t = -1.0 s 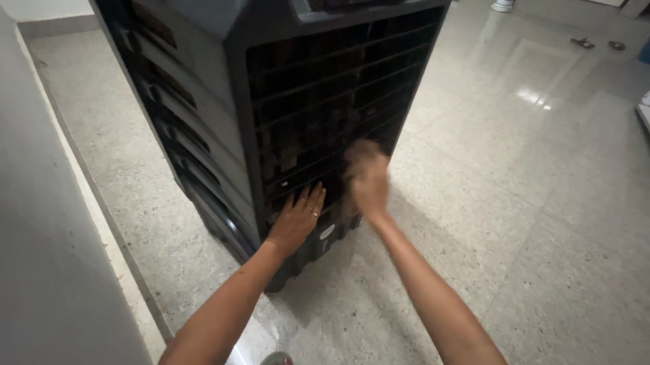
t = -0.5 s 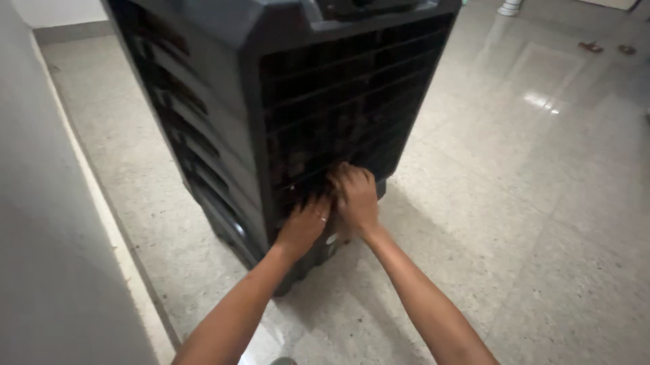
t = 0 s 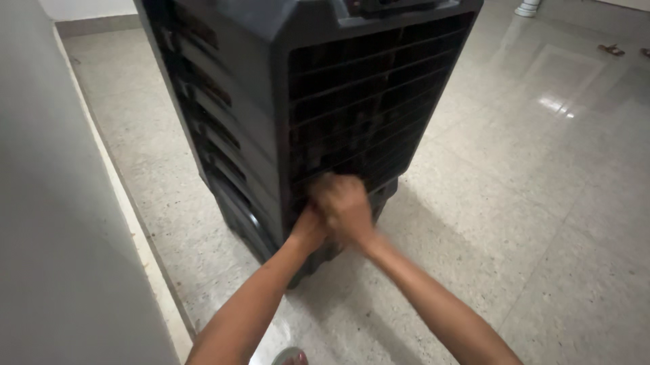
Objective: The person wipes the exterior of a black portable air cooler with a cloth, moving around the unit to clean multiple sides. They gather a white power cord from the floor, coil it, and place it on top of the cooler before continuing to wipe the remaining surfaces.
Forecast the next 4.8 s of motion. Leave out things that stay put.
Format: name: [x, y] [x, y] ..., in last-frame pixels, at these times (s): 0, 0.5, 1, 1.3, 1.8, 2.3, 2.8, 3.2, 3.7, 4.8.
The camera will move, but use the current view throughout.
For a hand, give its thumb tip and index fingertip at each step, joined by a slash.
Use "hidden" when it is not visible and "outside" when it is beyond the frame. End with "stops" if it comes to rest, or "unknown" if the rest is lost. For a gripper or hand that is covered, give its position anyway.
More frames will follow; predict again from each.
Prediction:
brown cleaning cloth: [323, 198] [309, 206] [316, 227] [337, 220] [313, 226] [294, 215] [294, 214] [284, 224] [297, 210] [320, 171]
left hand: [334, 223]/[336, 204] [330, 224]/[335, 203] [330, 223]/[338, 198] [332, 226]/[338, 201] [342, 197]/[320, 180] [333, 212]/[318, 190] [330, 217]/[320, 192] [329, 210]/[321, 185] [328, 206]/[325, 181] [335, 178]/[335, 154]
right hand: [324, 205]/[313, 188] [309, 210]/[297, 198] [314, 215]/[296, 196] [336, 180]/[328, 165] [311, 200]/[298, 180] [305, 189]/[294, 183] [299, 197]/[290, 180] [292, 224]/[296, 178] [314, 164]/[299, 167] [338, 149]/[333, 141]

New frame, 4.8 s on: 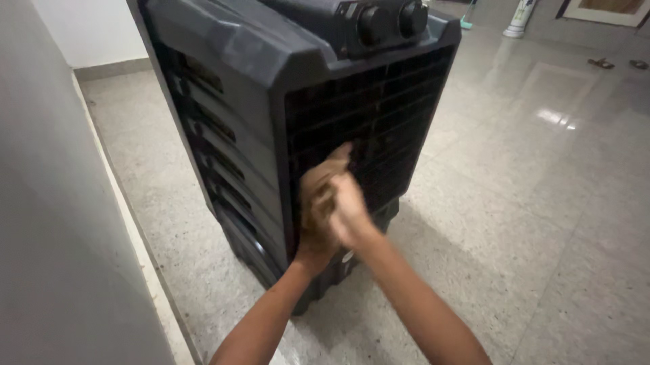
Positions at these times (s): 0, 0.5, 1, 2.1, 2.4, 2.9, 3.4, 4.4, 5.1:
brown cleaning cloth: [319, 198] [279, 220] [330, 204] [407, 144] [383, 149] [412, 211] [372, 213] [386, 206] [342, 238]
left hand: [333, 204]/[332, 181] [317, 222]/[313, 199] [345, 222]/[342, 186] [339, 236]/[347, 209] [340, 236]/[348, 208] [340, 222]/[349, 209] [338, 216]/[347, 205] [337, 219]/[348, 209] [345, 221]/[345, 214]
right hand: [334, 177]/[330, 169] [286, 224]/[304, 173] [358, 158]/[340, 151] [423, 103]/[422, 99] [377, 158]/[379, 140] [430, 195]/[419, 184] [387, 192]/[377, 187] [410, 173]/[394, 167] [349, 227]/[335, 217]

